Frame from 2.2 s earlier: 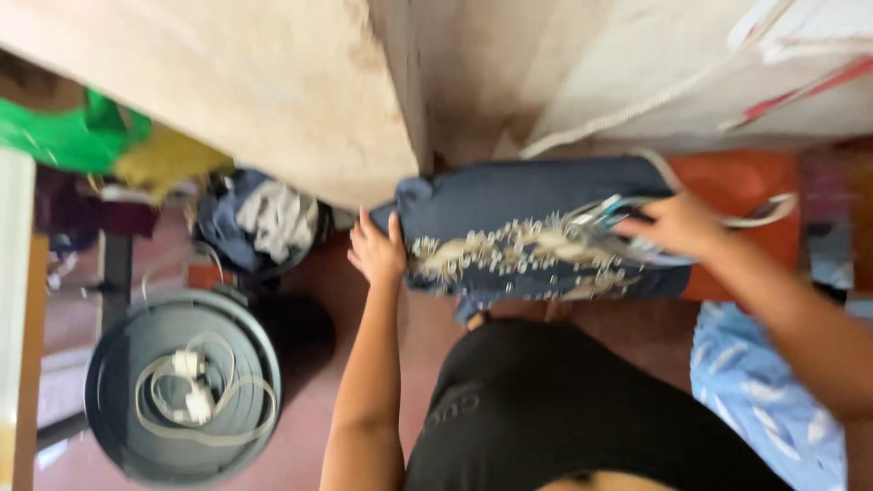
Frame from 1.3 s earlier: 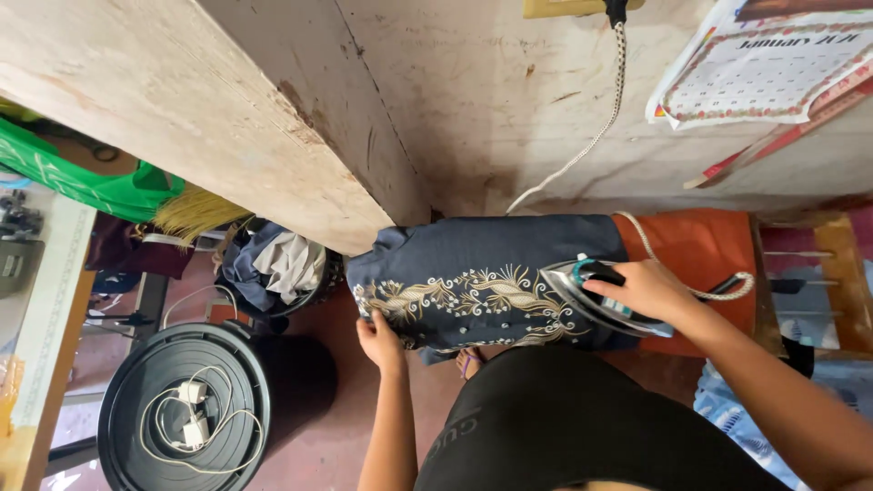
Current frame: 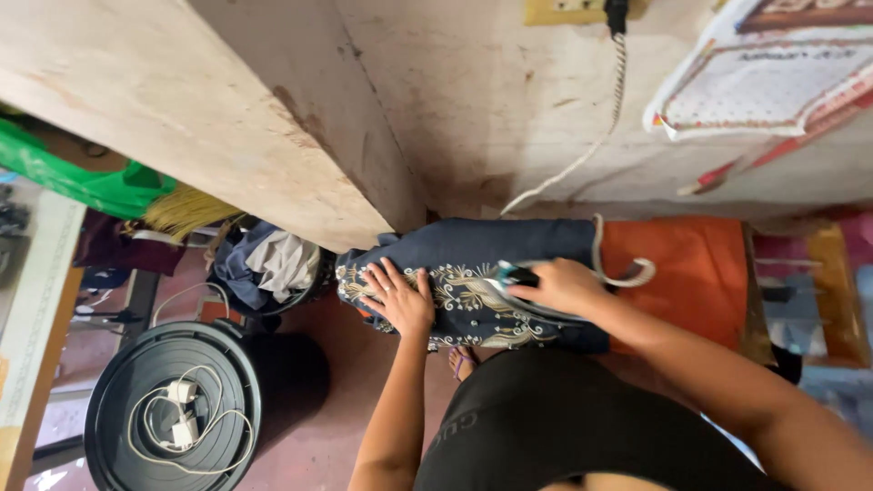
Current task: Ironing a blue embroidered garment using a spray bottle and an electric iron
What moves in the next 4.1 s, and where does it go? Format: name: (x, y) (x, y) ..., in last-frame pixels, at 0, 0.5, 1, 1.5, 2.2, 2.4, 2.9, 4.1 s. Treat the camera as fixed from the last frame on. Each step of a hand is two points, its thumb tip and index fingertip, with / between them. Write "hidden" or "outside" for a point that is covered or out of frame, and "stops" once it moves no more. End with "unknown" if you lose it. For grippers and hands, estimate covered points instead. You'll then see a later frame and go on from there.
blue embroidered garment: (471, 284) (480, 283) (485, 279) (482, 272) (482, 281) (477, 282) (478, 288) (488, 293)
electric iron: (529, 291) (560, 289) (440, 294) (415, 292) (464, 291) (536, 291) (525, 283) (798, 295)
left hand: (423, 271)/(385, 260) (388, 281)/(368, 270) (374, 306)/(379, 319) (372, 296)/(375, 309) (368, 298)/(377, 309) (366, 300)/(373, 307) (363, 302)/(361, 303) (454, 277)/(404, 272)
right hand: (508, 292)/(541, 290) (547, 282)/(570, 283) (423, 294)/(453, 288) (396, 297)/(435, 286) (450, 295)/(479, 283) (526, 299)/(561, 292) (509, 284)/(543, 277) (791, 241)/(804, 282)

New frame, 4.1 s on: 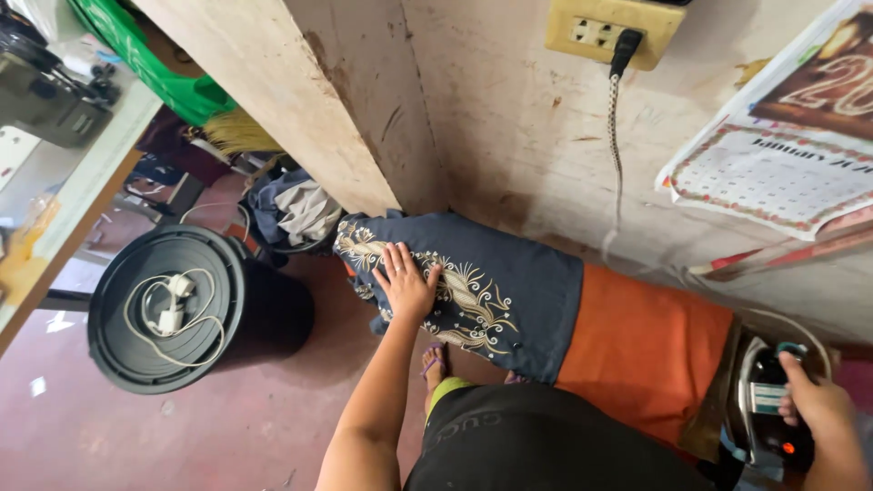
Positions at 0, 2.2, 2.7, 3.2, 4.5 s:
blue embroidered garment: (467, 291) (478, 281) (480, 280) (478, 288) (488, 298)
left hand: (441, 264)/(399, 244) (346, 243)/(359, 256) (334, 242)/(355, 254) (345, 241)/(347, 253) (359, 223)/(358, 231)

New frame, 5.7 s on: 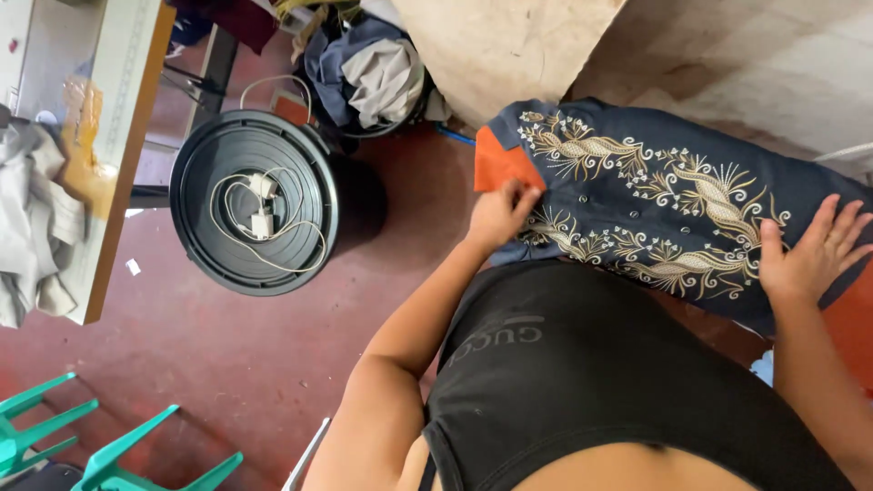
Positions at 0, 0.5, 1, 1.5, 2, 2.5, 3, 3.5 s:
red spray bottle with black nozzle: (870, 385) (870, 385) (870, 385) (870, 385) outside outside (634, 207) (644, 225)
left hand: (534, 188)/(524, 192) (507, 113)/(496, 129) (483, 131)/(465, 141) (548, 190)/(528, 186) (561, 204)/(538, 175) (597, 232)/(558, 190) (599, 249)/(565, 197) (593, 255)/(564, 200)
right hand: (767, 226)/(836, 198) (773, 227)/(842, 200) (773, 223)/(843, 193) outside outside (871, 273)/outside (563, 168)/(574, 164) (568, 196)/(586, 202)

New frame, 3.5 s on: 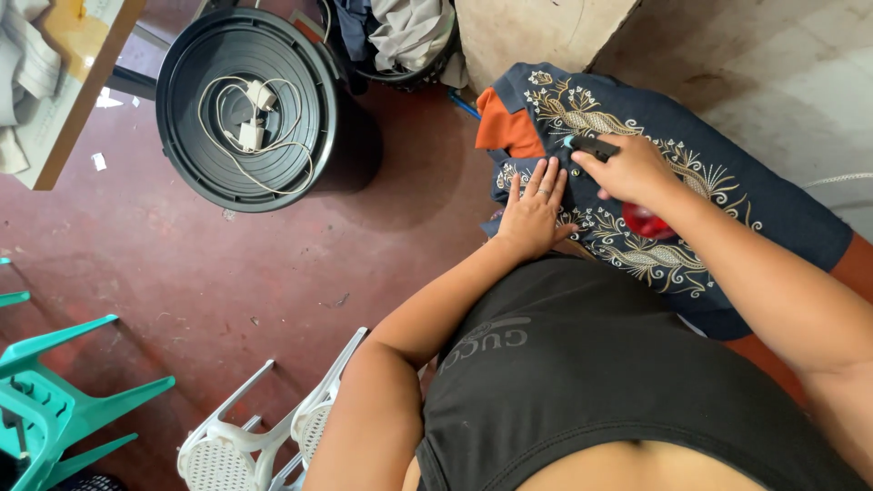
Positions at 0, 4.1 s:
left hand: (577, 231)/(564, 171) (674, 303)/(675, 242)
right hand: (572, 158)/(587, 169) (789, 200)/(806, 206)

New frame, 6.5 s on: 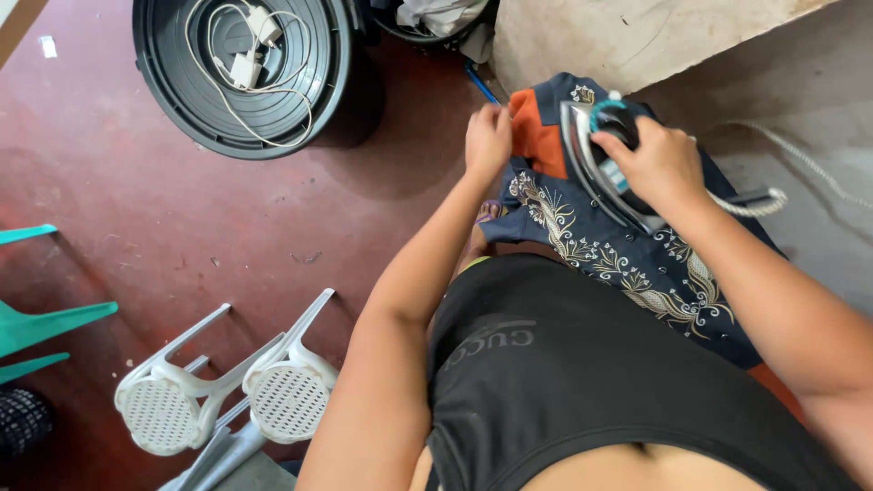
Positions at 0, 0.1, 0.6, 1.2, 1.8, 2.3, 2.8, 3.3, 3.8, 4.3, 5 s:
blue embroidered garment: (634, 232) (626, 233) (630, 228) (632, 227) (641, 236) (649, 236) (646, 238) (648, 234) (662, 243) (666, 241) (663, 249)
electric iron: (614, 157) (601, 144) (607, 142) (601, 143) (612, 141) (613, 146) (645, 195) (668, 217) (634, 174) (690, 238) (741, 293)
left hand: (505, 111)/(511, 114) (516, 81)/(519, 104) (536, 84)/(534, 98) (544, 84)/(537, 102) (546, 86)/(541, 102) (544, 88)/(540, 103) (542, 89)/(539, 108) (510, 123)/(511, 129) (567, 169)/(557, 171) (565, 168)/(556, 171) (560, 161)/(552, 171)
right hand: (594, 133)/(637, 148) (579, 118)/(621, 136) (588, 118)/(627, 128) (586, 132)/(621, 129) (597, 126)/(632, 139) (593, 136)/(619, 135) (636, 193)/(653, 181) (659, 215)/(671, 194) (614, 165)/(653, 168) (681, 230)/(702, 226) (738, 292)/(749, 267)

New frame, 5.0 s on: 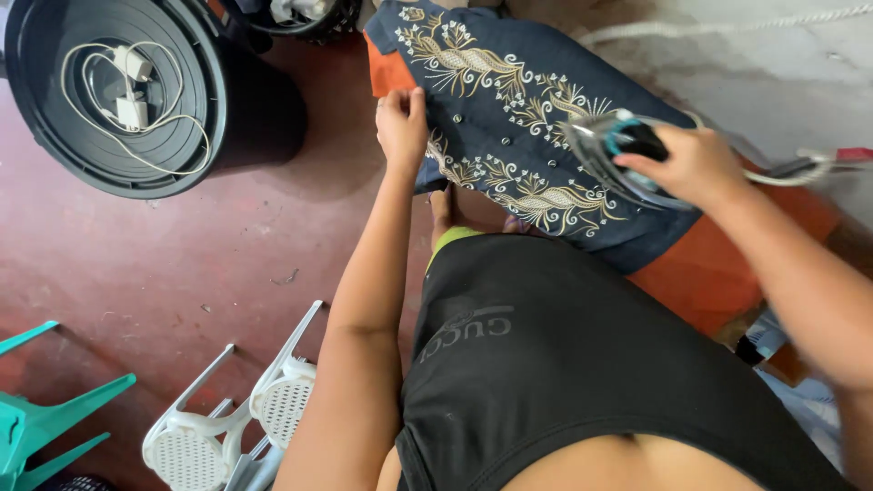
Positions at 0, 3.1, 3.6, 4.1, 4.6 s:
blue embroidered garment: (535, 139) (548, 158) (539, 147) (537, 142) (544, 138)
left hand: (415, 90)/(417, 104) (379, 146)/(381, 128) (361, 78)/(361, 82) (368, 37)/(372, 32) (388, 32)/(377, 25)
right hand: (623, 157)/(631, 129) outside (607, 191)/(666, 164) (663, 175)/(724, 155) (624, 207)/(678, 180)

